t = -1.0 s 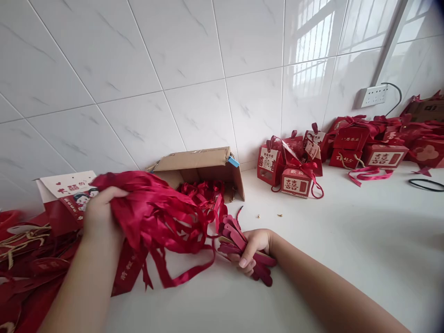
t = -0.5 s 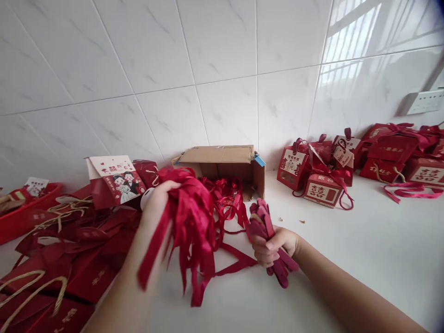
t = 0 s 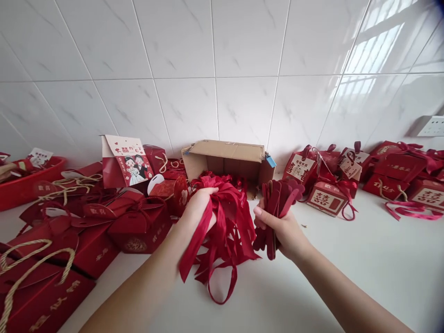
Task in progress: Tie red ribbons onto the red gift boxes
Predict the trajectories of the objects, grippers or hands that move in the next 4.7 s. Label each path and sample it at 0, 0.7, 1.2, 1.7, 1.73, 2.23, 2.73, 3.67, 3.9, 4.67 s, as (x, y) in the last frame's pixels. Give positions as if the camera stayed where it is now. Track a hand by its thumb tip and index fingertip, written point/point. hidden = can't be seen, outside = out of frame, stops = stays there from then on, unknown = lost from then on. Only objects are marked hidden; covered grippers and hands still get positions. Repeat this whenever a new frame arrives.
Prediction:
bunch of red satin ribbons: hidden (227, 236) (227, 242) (227, 242) (227, 242) (227, 242) (227, 242) (227, 242) (227, 242) (216, 240)
bundle of dark red handle straps: (275, 215) (282, 216) (275, 219) (292, 203) (293, 202) (273, 214) (267, 223) (273, 216) stops
right hand: (254, 209)/(262, 219) (266, 201)/(276, 211) (258, 204)/(263, 214) unknown

